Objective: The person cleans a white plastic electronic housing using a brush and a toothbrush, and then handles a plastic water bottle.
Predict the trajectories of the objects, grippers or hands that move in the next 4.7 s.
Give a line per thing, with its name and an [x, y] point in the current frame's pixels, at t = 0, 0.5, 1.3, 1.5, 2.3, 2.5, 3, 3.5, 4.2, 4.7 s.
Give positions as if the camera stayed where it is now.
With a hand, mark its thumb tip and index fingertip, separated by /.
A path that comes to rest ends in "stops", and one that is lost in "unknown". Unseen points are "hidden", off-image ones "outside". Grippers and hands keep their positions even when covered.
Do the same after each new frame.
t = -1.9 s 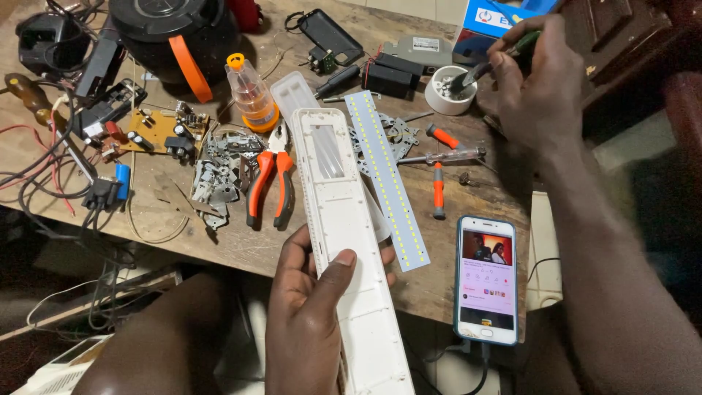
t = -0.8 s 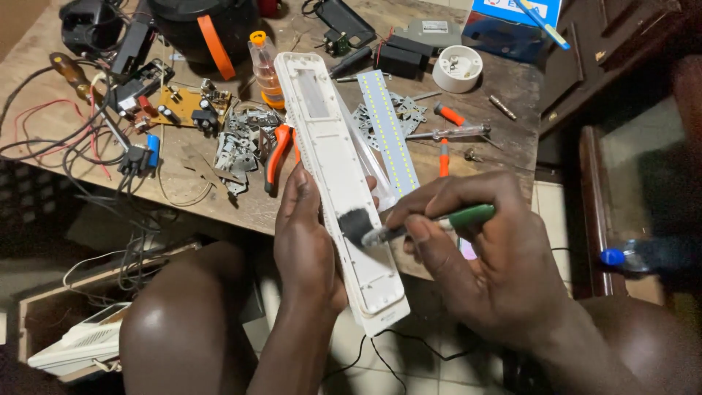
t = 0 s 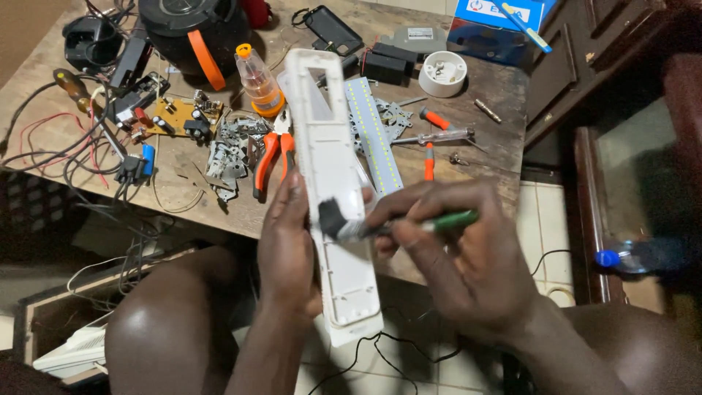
white plastic lamp housing: [335, 195] [345, 190] [364, 202] [349, 199] [336, 192] [336, 193] [387, 218] [364, 210] stops
green-handled paintbrush: [397, 225] [421, 193] [451, 151] [416, 179] [400, 270] [399, 292] [463, 140] [465, 172] [471, 148] [489, 164]
left hand: [303, 180]/[324, 159] [316, 180]/[335, 163] [342, 183]/[363, 177] [326, 182]/[338, 164] [312, 175]/[330, 148] [315, 175]/[331, 149] [367, 196]/[390, 174] [326, 183]/[375, 172] [333, 184]/[378, 190] [331, 186]/[360, 172]
right hand: [406, 230]/[423, 214] [427, 200]/[445, 181] [471, 155]/[497, 144] [439, 185]/[455, 167] [406, 254]/[404, 242] [387, 260]/[395, 257] [487, 151]/[518, 139] [491, 167]/[535, 148] [505, 160]/[541, 139] [471, 165]/[543, 97]

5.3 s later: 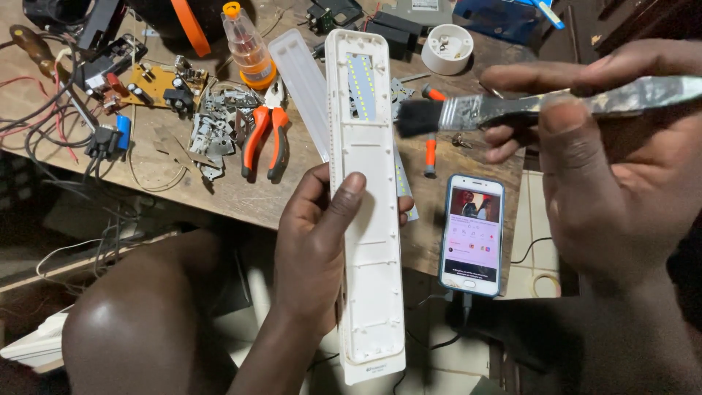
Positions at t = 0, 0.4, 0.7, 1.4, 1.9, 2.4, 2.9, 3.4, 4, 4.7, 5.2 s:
white plastic lamp housing: [367, 208] [374, 211] [380, 216] [390, 232] [413, 230] [404, 224] [399, 222] [395, 219] [365, 214] [305, 181] [211, 170]
green-handled paintbrush: [537, 108] [493, 124] [539, 108] [563, 93] [564, 87] [521, 111] [549, 145] [509, 128] [461, 185] [440, 259] [474, 203]
left hand: [362, 181]/[364, 169] [393, 212]/[384, 162] [395, 220]/[400, 171] [405, 210]/[355, 117] [413, 205]/[388, 125] [393, 190]/[395, 143] [393, 185]/[390, 152] [373, 172]/[382, 140] [335, 162]/[340, 128] [255, 132]/[271, 107] [172, 152]/[168, 137]
right hand: [560, 103]/[588, 85] [484, 135]/[518, 125] [540, 98]/[588, 85] [612, 100]/[629, 85] [604, 75]/[597, 72] [519, 118]/[557, 108] [553, 124]/[584, 90] [501, 132]/[531, 113] [462, 184]/[455, 172] [441, 256]/[434, 243] [460, 203]/[496, 183]

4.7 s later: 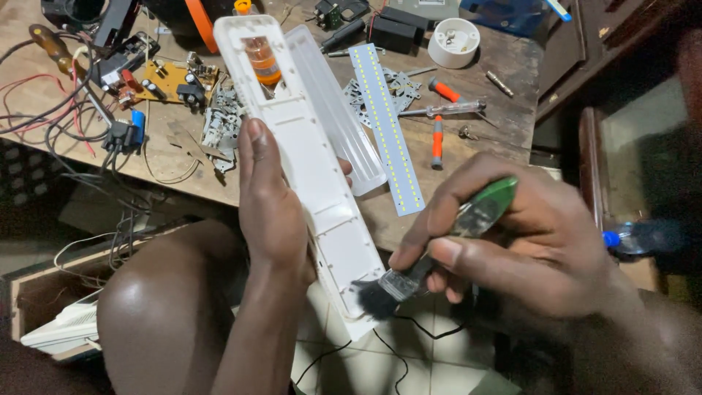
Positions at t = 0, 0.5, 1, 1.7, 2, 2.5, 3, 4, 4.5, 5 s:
white plastic lamp housing: [307, 176] [214, 165] [191, 154] [191, 159] [213, 165] [206, 169] [260, 184] [310, 178] [305, 158] [303, 167]
green-handled paintbrush: [439, 250] [475, 195] [455, 254] [465, 229] [502, 177] [468, 230] [536, 192] [457, 324] [526, 195] [447, 272]
left hand: [257, 127]/[273, 103] [175, 146]/[173, 132] [118, 146]/[169, 97] [97, 162]/[150, 91] [105, 166]/[192, 110] [109, 175]/[137, 111] [160, 163]/[246, 115] [243, 122]/[315, 122] [255, 121]/[290, 99] [251, 116]/[306, 111]
right hand: [439, 246]/[433, 234] [460, 195]/[496, 174] [448, 260]/[473, 232] [454, 234]/[481, 214] [500, 161]/[533, 162] [453, 231]/[483, 224] [566, 184]/[593, 155] [448, 347]/[455, 299] [542, 215]/[591, 186] [425, 292]/[458, 244]

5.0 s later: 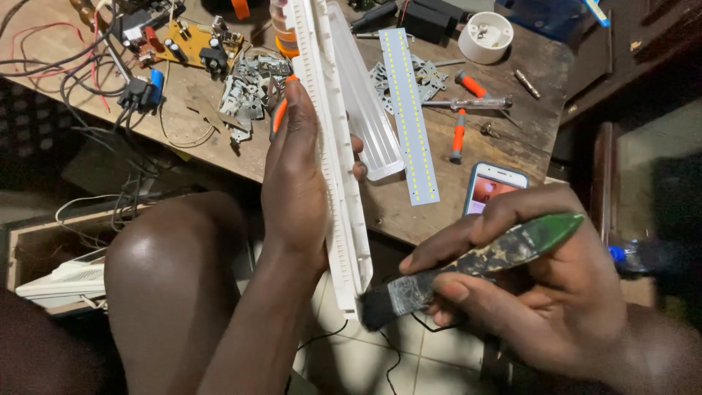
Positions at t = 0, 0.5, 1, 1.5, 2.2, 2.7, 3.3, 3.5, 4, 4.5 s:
white plastic lamp housing: [332, 148] [349, 153] [389, 169] [390, 170] [421, 203] [403, 197] [394, 183] [390, 183] [385, 180] [345, 167]
green-handled paintbrush: [466, 269] [463, 294] [593, 186] [516, 226] [589, 186] [639, 116] [570, 115] [551, 127] stops
blue toothbrush: [597, 11] [597, 11] [597, 11] [597, 11] [597, 11] [597, 11] [597, 11] [597, 11] outside [488, 225]
left hand: [290, 88]/[340, 92] [325, 105]/[352, 101] [386, 130]/[410, 131] [381, 135]/[408, 152] [421, 166]/[428, 146] [403, 158]/[422, 155] [386, 145]/[407, 140] [370, 144]/[405, 147] [352, 137]/[398, 133] [313, 111]/[356, 97]
right hand: [452, 285]/[493, 240] [452, 316]/[473, 272] [542, 186]/[596, 179] [471, 238]/[506, 203] [510, 189]/[536, 179] [606, 120]/[619, 124] [557, 134]/[571, 122] [609, 37]/[622, 28] [618, 8]/[619, 24] [508, 284]/[495, 217]

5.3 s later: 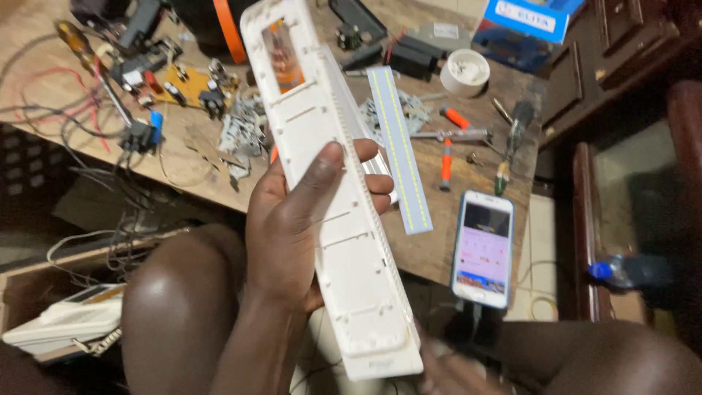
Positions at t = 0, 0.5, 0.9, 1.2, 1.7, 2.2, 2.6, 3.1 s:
white plastic lamp housing: [335, 187] [374, 170] [325, 162] [373, 174] [346, 160] [309, 146] [333, 151] [344, 164]
blue toothbrush: [449, 258] [442, 273] [440, 262] [439, 254] [431, 321] [536, 328] [652, 215] [589, 194]
left hand: [338, 151]/[354, 141] [410, 172]/[401, 140] [348, 145]/[339, 122] [404, 167]/[398, 145] [373, 155]/[361, 134] [343, 134]/[323, 115] [366, 141]/[347, 127] [379, 151]/[359, 136]
right hand: [426, 352]/[414, 321] [454, 338]/[447, 280] unknown

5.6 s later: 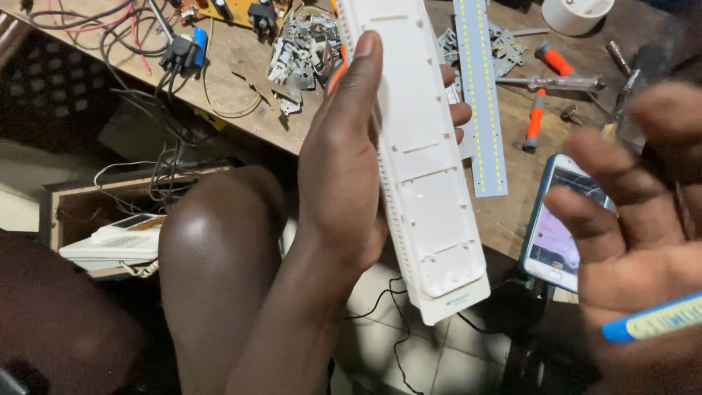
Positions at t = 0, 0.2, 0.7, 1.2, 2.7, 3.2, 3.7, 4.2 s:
white plastic lamp housing: [415, 121] [404, 98] [417, 66] [370, 64] [369, 77] [458, 50] [427, 43] [448, 49]
blue toothbrush: [658, 318] [653, 182] [447, 174] [410, 258] [476, 209] [456, 191] [454, 224] [421, 227]
left hand: [369, 56]/[419, 45] [368, 41]/[426, 50] [368, 16]/[450, 32] [322, 4]/[407, 17] [327, 39]/[387, 43] [404, 79]/[479, 111] [374, 56]/[454, 78] [378, 65]/[460, 73]
right hand: [599, 258]/[645, 150] [607, 209]/[555, 212] [466, 238]/[461, 187] [451, 298]/[422, 252] [456, 277]/[477, 219] [460, 244]/[465, 230] [487, 243]/[505, 276] [460, 247]/[477, 278]

